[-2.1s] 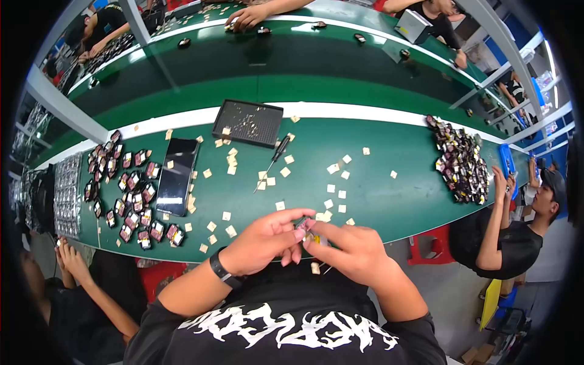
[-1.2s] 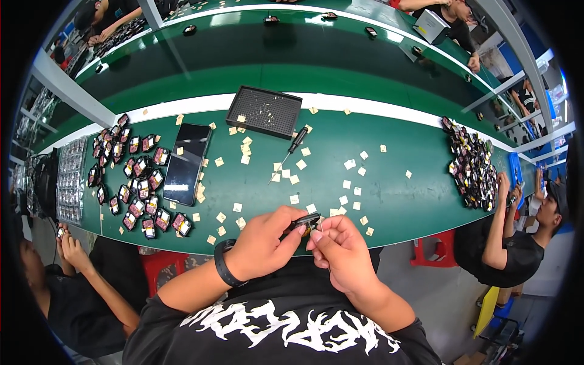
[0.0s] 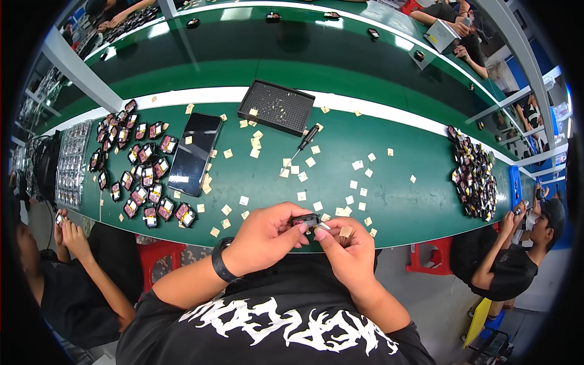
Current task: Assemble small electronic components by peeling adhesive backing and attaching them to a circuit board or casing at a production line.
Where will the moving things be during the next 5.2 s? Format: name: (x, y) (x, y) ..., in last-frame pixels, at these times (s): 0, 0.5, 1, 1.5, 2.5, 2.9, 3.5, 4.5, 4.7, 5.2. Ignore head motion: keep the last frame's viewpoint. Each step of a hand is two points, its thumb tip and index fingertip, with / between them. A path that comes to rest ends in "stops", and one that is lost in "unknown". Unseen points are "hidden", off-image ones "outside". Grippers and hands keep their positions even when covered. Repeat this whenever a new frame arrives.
black watch case with circuit board and battery: (306, 222) (307, 223) (306, 234) (259, 218) hidden hidden hidden hidden hidden hidden
black watch case with circuit board and battery: hidden hidden hidden hidden (348, 244) (311, 221) (311, 216) (311, 218) stops
thin metal tweezers: hidden hidden hidden hidden hidden (366, 228) (330, 273) hidden hidden hidden
left hand: (304, 228)/(310, 217) (305, 232)/(309, 225) (304, 245)/(310, 236) (257, 225)/(265, 219) (313, 202)/(335, 216) (308, 225)/(310, 208) (309, 222)/(307, 207) (309, 220)/(308, 210) (313, 229)/(310, 219) (307, 227)/(304, 215)
right hand: (321, 234)/(324, 227) (318, 234)/(319, 228) (315, 235)/(319, 231) (375, 210)/(378, 204) (365, 246)/(362, 240) (362, 234)/(366, 241) (319, 242)/(321, 239) (333, 237)/(344, 218) (322, 224)/(326, 207) (323, 227)/(324, 223)

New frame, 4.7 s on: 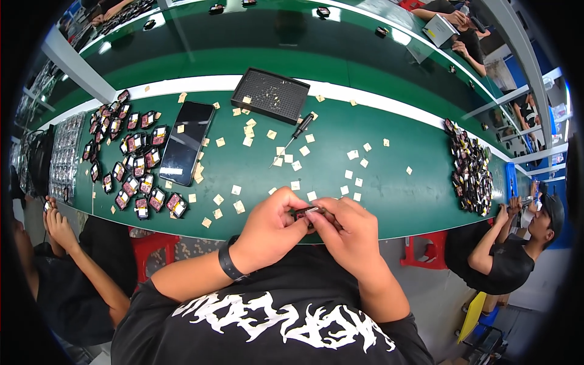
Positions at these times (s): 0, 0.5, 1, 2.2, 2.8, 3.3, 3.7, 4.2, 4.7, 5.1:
black watch case with circuit board and battery: (306, 213) (305, 210) (308, 218) (139, 140) hidden hidden hidden hidden hidden hidden
black watch case with circuit board and battery: hidden hidden hidden (457, 182) (346, 203) (320, 193) (327, 202) (321, 200) (321, 213) (324, 213)
thin metal tweezers: hidden hidden hidden hidden (351, 248) (349, 251) (342, 261) hidden hidden hidden
left hand: (308, 219)/(306, 209) (302, 218)/(299, 205) (305, 229)/(304, 215) (141, 141)/(140, 134) (335, 213)/(343, 195) (316, 203)/(318, 184) (318, 212)/(324, 192) (316, 205)/(321, 195) (315, 224)/(319, 210) (318, 221)/(321, 212)
right hand: (318, 215)/(322, 197) (318, 218)/(319, 213) (315, 222)/(322, 212) (453, 187)/(459, 180) (354, 223)/(348, 206) (349, 220)/(344, 209) (337, 216)/(340, 213) (345, 217)/(356, 214) (337, 223)/(339, 218) (334, 222)/(336, 218)

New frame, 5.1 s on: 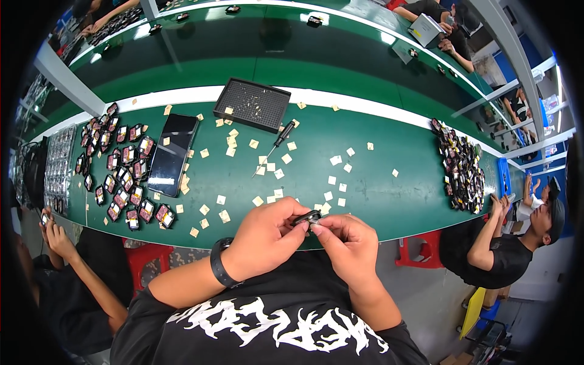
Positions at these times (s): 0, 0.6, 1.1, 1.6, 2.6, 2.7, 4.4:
black watch case with circuit board and battery: (307, 219) (301, 232) (287, 227) (201, 178) (257, 231) (256, 232) (278, 252)
left hand: (301, 227)/(304, 218) (297, 246)/(303, 230) (283, 236)/(288, 222) (201, 186)/(199, 170) (236, 245)/(263, 206) (237, 247)/(264, 207) (245, 260)/(277, 233)
right hand: (317, 228)/(320, 224) (311, 236)/(315, 228) (296, 235)/(297, 230) (414, 203)/(419, 200) (339, 243)/(347, 247) (338, 244)/(346, 248) (303, 273)/(295, 258)

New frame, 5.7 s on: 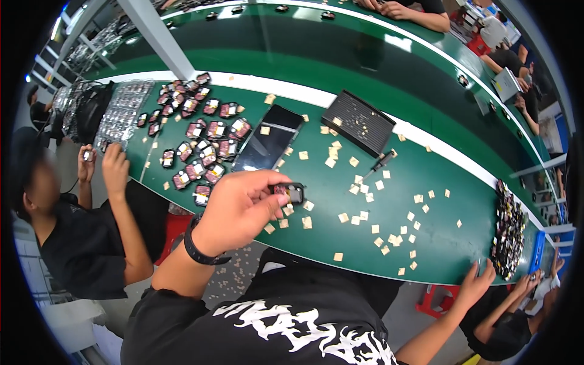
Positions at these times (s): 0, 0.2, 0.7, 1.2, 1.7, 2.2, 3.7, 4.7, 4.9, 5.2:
black watch case with circuit board and battery: (288, 193) (239, 150) (206, 134) hidden hidden hidden hidden hidden hidden hidden
black watch case with circuit board and battery: hidden hidden hidden hidden hidden hidden (403, 238) (393, 225) (388, 212) (390, 208)
black watch case with circuit board and battery: hidden hidden hidden hidden hidden (491, 234) (394, 249) (398, 250) (406, 247) (409, 242)
thin metal tweezers: hidden hidden hidden hidden hidden hidden (428, 276) (406, 269) (402, 267) (394, 264)
left hand: (283, 200)/(289, 186) (235, 155)/(236, 141) (205, 138)/(203, 128) (310, 207)/(321, 201) (381, 294)/(388, 285) unknown
right hand: (479, 264)/(489, 260) (483, 258)/(493, 254) (482, 248)/(490, 238) (487, 235)/(494, 224) (488, 233)/(489, 231) (483, 249)/(487, 244) (397, 268)/(397, 269) (396, 267)/(394, 264) (402, 268)/(402, 264) (402, 267)/(406, 258)

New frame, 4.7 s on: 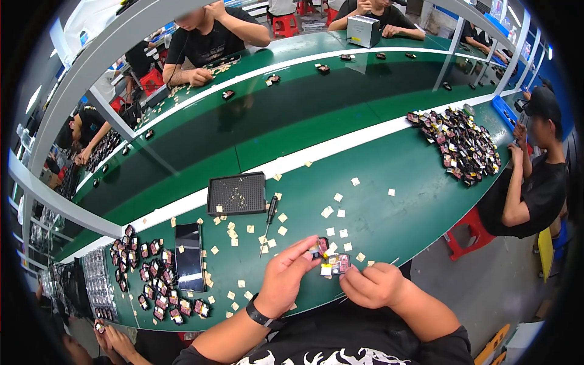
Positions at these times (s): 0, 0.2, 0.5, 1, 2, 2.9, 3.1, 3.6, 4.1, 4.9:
black watch case with circuit board and battery: (320, 248) (307, 243) (300, 242) (305, 259) (312, 273) (316, 277) (317, 276) (320, 278) (319, 277) (322, 285)
black watch case with circuit board and battery: (339, 265) (348, 256) (346, 251) (340, 250) stops
thin metal tweezers: (364, 271) (358, 273) (349, 276) (343, 274) (328, 268) hidden hidden hidden hidden hidden
left hand: (308, 254)/(316, 239) (301, 248)/(304, 234) (295, 248)/(286, 226) (313, 261)/(310, 236) (314, 277)/(309, 256) (315, 286)/(320, 258) (318, 285)/(325, 264) (317, 280)/(321, 271) (320, 279)/(324, 271) (321, 293)/(325, 280)
right hand: (355, 277)/(348, 277) (363, 272)/(356, 270) (360, 272)/(354, 265) (341, 273)/(349, 275) (324, 275)/(338, 267) (326, 270)/(329, 266) (328, 276)/(328, 264) (332, 279)/(338, 280) (334, 282)/(338, 280) (328, 284)/(332, 275)

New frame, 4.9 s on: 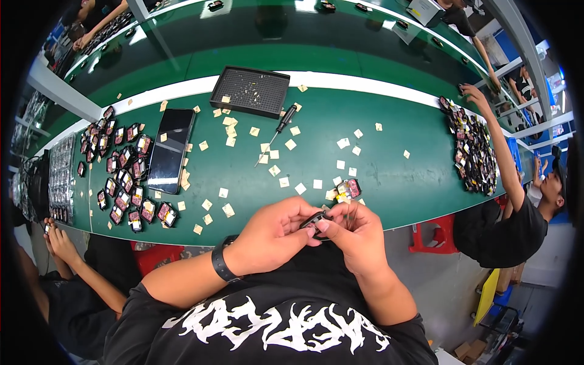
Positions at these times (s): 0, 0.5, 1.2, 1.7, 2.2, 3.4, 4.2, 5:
black watch case with circuit board and battery: (316, 222) (312, 224) (302, 221) (246, 182) (113, 156) hidden hidden hidden
black watch case with circuit board and battery: (348, 190) (348, 190) (348, 190) (349, 196) (344, 206) (288, 212) (290, 202) (295, 211)
left hand: (313, 231)/(321, 217) (312, 234)/(320, 212) (294, 230)/(311, 207) (235, 188)/(244, 170) (118, 163)/(112, 156) (296, 222)/(297, 206) (286, 213)/(294, 183) (295, 216)/(306, 202)
right hand: (323, 223)/(328, 214) (323, 225)/(325, 220) (347, 218)/(354, 203) (355, 206)/(351, 182) (342, 214)/(348, 193) (343, 201)/(331, 205) (315, 223)/(317, 219) (320, 226)/(328, 217)

